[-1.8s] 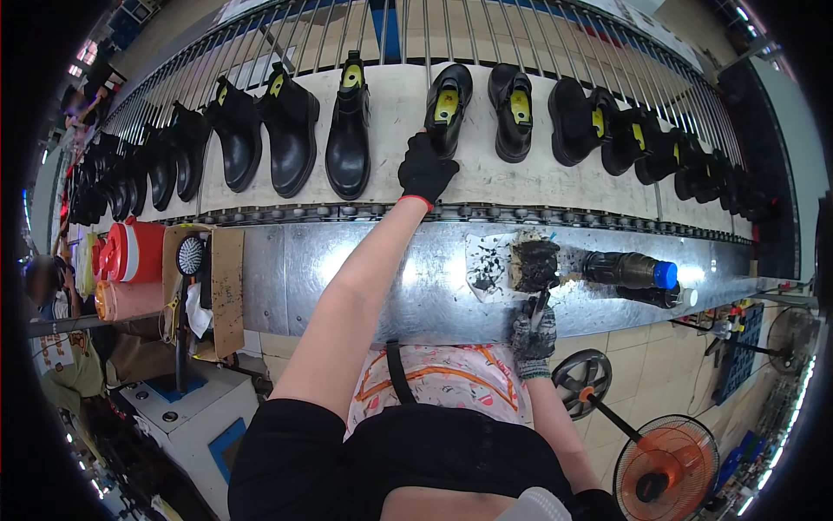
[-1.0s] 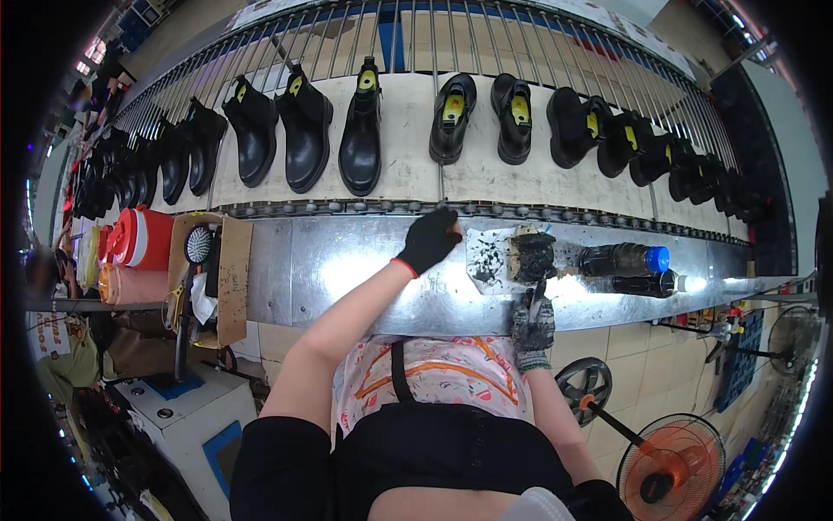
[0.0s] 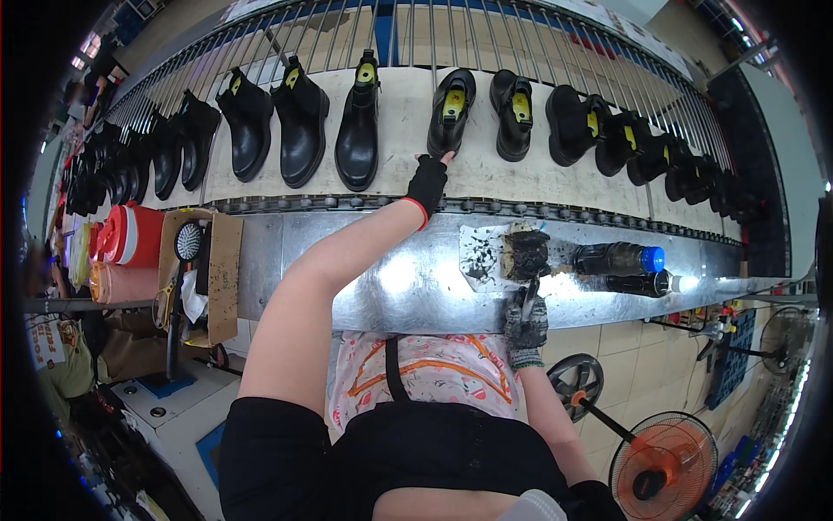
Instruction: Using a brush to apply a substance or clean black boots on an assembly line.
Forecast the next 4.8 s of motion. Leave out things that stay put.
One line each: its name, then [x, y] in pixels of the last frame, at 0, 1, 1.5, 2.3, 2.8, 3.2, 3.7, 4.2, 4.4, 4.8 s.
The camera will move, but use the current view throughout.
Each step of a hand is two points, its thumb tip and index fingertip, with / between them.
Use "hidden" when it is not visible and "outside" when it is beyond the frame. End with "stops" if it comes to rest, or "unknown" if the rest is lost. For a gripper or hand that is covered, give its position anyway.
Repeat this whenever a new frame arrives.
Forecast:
black ankle boot with yellow insole: [358, 128] [358, 128] [363, 104] [359, 259] [354, 276] [350, 297] [370, 307] [368, 301] [352, 283] [342, 271]
small applicator brush: [530, 298] [536, 294] [536, 299] [540, 295] [531, 304] [531, 291] [459, 276] [445, 271] [424, 261] [403, 263]
left hand: [431, 179]/[442, 164] [468, 241]/[466, 234] [390, 137]/[352, 107] [376, 270]/[351, 230] [334, 161]/[370, 199] [284, 209]/[331, 268] [306, 217]/[355, 281] [300, 218]/[351, 279] [279, 199]/[327, 258] [258, 201]/[303, 247]
right hand: [509, 304]/[526, 285] [518, 298]/[528, 292] [517, 301]/[528, 297] [525, 304]/[532, 289] [528, 317]/[552, 293] [527, 316]/[531, 301] [462, 335]/[461, 302] [446, 324]/[443, 295] [429, 309]/[422, 289] [414, 302]/[401, 290]

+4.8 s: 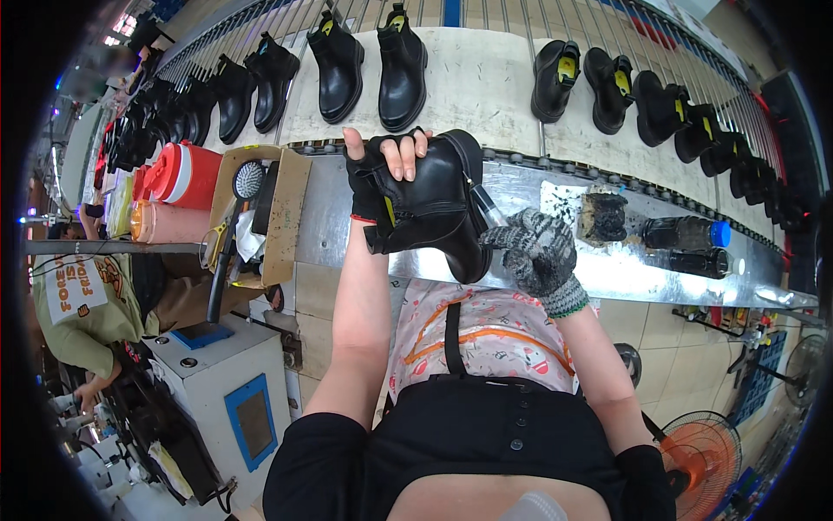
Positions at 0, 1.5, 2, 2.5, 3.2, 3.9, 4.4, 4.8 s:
black ankle boot with yellow insole: [436, 206] [449, 183] [455, 194] [470, 230] [488, 243] [499, 237] [501, 218] [508, 86]
small applicator brush: [491, 212] [533, 256] [555, 252] [555, 244] [541, 269] [563, 305] [600, 297] [591, 256]
left hand: [342, 129]/[390, 181] [395, 111]/[405, 110] [416, 147]/[380, 137] [455, 236]/[401, 213] [476, 292]/[464, 258] [481, 266]/[486, 255] [466, 231]/[483, 231] [503, 85]/[498, 79]
right hand: [498, 255]/[486, 240] [582, 238]/[537, 254] [583, 241]/[558, 247] [559, 249]/[557, 246] [561, 280]/[544, 283] [570, 347]/[562, 335] [609, 302]/[612, 278] [578, 262]/[584, 252]

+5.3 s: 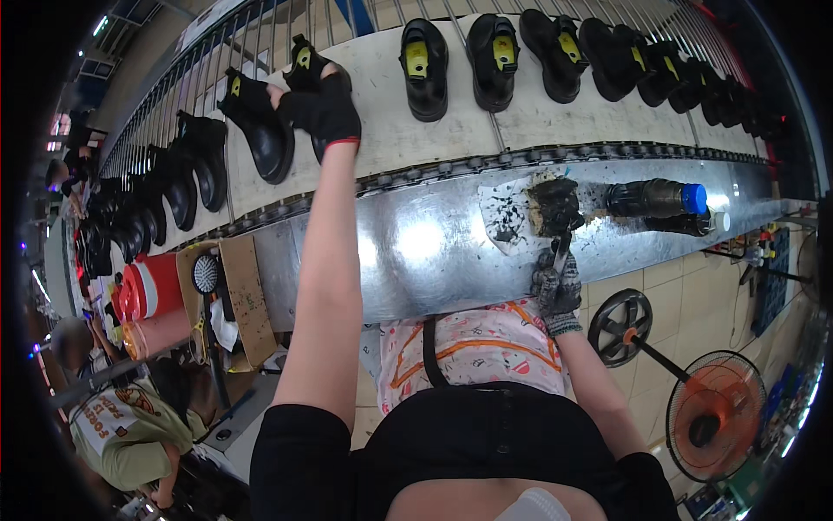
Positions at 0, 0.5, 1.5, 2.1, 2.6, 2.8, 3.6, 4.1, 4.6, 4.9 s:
black ankle boot with yellow insole: [312, 91] [339, 155] [385, 247] [397, 287] [398, 288] [397, 287] [344, 250] [345, 233] [362, 213] [368, 211]
small applicator brush: [561, 255] [558, 248] [562, 266] [482, 292] [465, 286] [465, 284] [422, 266] [433, 273] [462, 268] [479, 257]
left hand: [322, 75]/[277, 84] [337, 150]/[314, 141] [298, 223]/[360, 220] [301, 382]/[367, 329] [304, 386]/[369, 332] [303, 386]/[368, 330] [228, 278]/[287, 267] [227, 229]/[274, 224] [244, 195]/[286, 180] [268, 191]/[273, 184]
right hand: [551, 257]/[541, 249] [545, 257]/[545, 245] [563, 274]/[575, 246] [499, 359]/[495, 319] [486, 365]/[474, 313] [485, 360]/[472, 309] [448, 290]/[440, 290] [448, 281]/[450, 285] [490, 249]/[466, 266] [510, 228]/[479, 250]

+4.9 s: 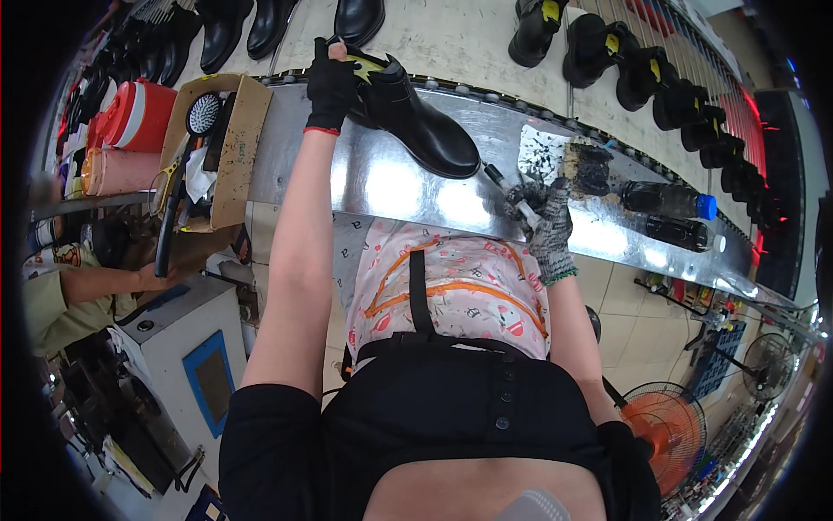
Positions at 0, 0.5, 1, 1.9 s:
black ankle boot with yellow insole: [410, 117] [423, 132] [447, 156] [453, 163]
small applicator brush: [513, 195] [532, 182] [520, 177] [514, 234]
left hand: [338, 43]/[338, 45] [397, 108]/[342, 93] [426, 187]/[378, 166] [442, 226]/[426, 200]
right hand: [554, 180]/[514, 190] [534, 186]/[533, 180] [525, 185]/[516, 181] [539, 238]/[517, 255]

